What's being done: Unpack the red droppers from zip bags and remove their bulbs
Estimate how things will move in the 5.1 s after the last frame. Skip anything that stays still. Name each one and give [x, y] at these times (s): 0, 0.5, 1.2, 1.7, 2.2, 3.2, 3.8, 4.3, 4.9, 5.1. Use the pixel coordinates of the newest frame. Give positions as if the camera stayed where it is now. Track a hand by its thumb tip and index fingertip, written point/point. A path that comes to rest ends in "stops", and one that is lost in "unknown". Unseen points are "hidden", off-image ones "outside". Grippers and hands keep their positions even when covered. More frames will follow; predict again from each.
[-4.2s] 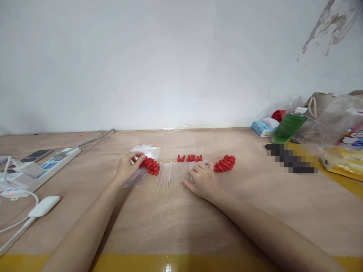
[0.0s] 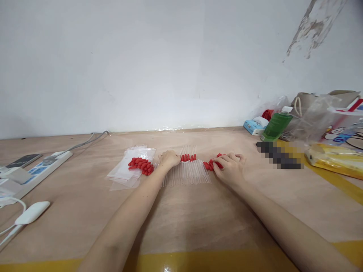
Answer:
red rubber dropper bulb: hidden [168, 170] [172, 193] [153, 179] [129, 152] hidden hidden hidden hidden hidden
clear dropper tube: hidden [180, 166] [184, 193] [195, 172] hidden hidden hidden hidden hidden hidden
red rubber dropper bulb: [183, 158] [183, 158] [183, 158] [183, 158] [183, 158] [183, 158] [184, 158] [189, 171] [190, 185] [190, 190]
clear dropper tube: hidden hidden hidden hidden hidden hidden hidden [192, 154] [182, 186] [180, 190]
left hand: [180, 156]/[176, 159] [170, 170]/[170, 170] [170, 194]/[172, 194] [149, 181]/[154, 177] [129, 154]/[127, 151] [134, 155]/[134, 155] [184, 157]/[181, 160] [187, 168]/[187, 173] [177, 186]/[181, 184] [177, 189]/[178, 190]
right hand: [217, 162]/[214, 162] [212, 163]/[212, 160] [191, 192]/[190, 193] [203, 176]/[199, 174] [183, 167]/[182, 169] [185, 171]/[188, 171] [202, 173]/[202, 175] [193, 173]/[192, 174] [190, 186]/[189, 182] [190, 190]/[192, 188]

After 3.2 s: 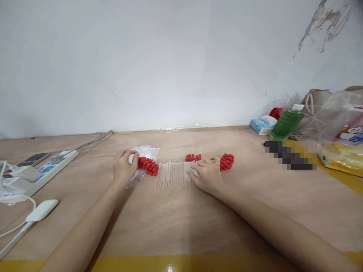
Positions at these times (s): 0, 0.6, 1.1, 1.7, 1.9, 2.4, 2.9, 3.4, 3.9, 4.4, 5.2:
red rubber dropper bulb: [188, 158] [188, 158] [194, 171] [195, 185] [196, 190] [223, 155] [226, 156] hidden hidden hidden hidden
clear dropper tube: hidden hidden [197, 153] [187, 186] [186, 190] [170, 171] [172, 168] hidden hidden hidden hidden
red rubber dropper bulb: hidden hidden hidden [197, 157] [197, 157] [197, 157] [197, 157] [197, 157] [196, 158] [201, 145] [197, 193]
clear dropper tube: hidden hidden hidden hidden hidden hidden hidden hidden hidden [191, 136] [187, 194]
left hand: [139, 155]/[139, 155] [188, 157]/[185, 159] [193, 168]/[192, 173] [183, 186]/[186, 184] [182, 189]/[183, 190] [161, 177]/[167, 171] [172, 177]/[176, 176] [178, 186]/[178, 175] [177, 185]/[179, 175] [173, 182]/[176, 168] [181, 193]/[184, 193]
right hand: [190, 171]/[193, 171] [208, 173]/[208, 176] [198, 174]/[198, 174] [196, 186]/[194, 183] [195, 191]/[197, 189] [227, 158]/[223, 155] [226, 156]/[227, 158] [217, 154]/[217, 156] [199, 158]/[201, 158] [201, 145]/[202, 149] [199, 192]/[201, 194]

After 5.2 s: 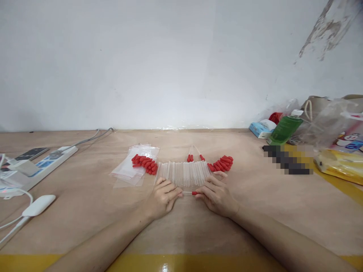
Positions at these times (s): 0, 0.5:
red rubber dropper bulb: [196, 193] [220, 161]
clear dropper tube: [185, 193] [163, 167]
left hand: [179, 193]/[182, 192] [160, 174]/[166, 166]
right hand: [198, 192]/[200, 194] [221, 166]/[217, 159]

